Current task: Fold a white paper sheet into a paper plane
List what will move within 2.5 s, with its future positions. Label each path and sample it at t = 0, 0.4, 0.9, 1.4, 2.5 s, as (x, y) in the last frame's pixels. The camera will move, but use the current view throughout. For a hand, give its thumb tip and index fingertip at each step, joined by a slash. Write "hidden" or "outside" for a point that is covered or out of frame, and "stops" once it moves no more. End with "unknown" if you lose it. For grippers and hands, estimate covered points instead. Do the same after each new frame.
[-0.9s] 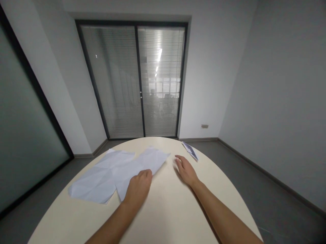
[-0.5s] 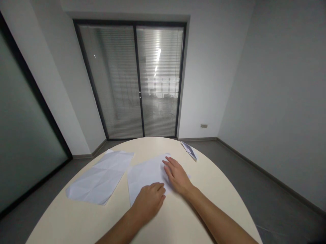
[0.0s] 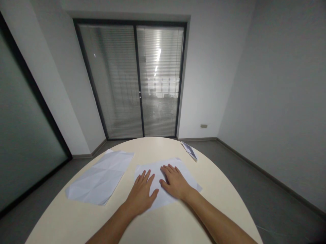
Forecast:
right hand: (161, 181)/(160, 168) (161, 177)/(161, 167) (173, 169)/(177, 161) (163, 178)/(166, 166) (170, 173)/(170, 164)

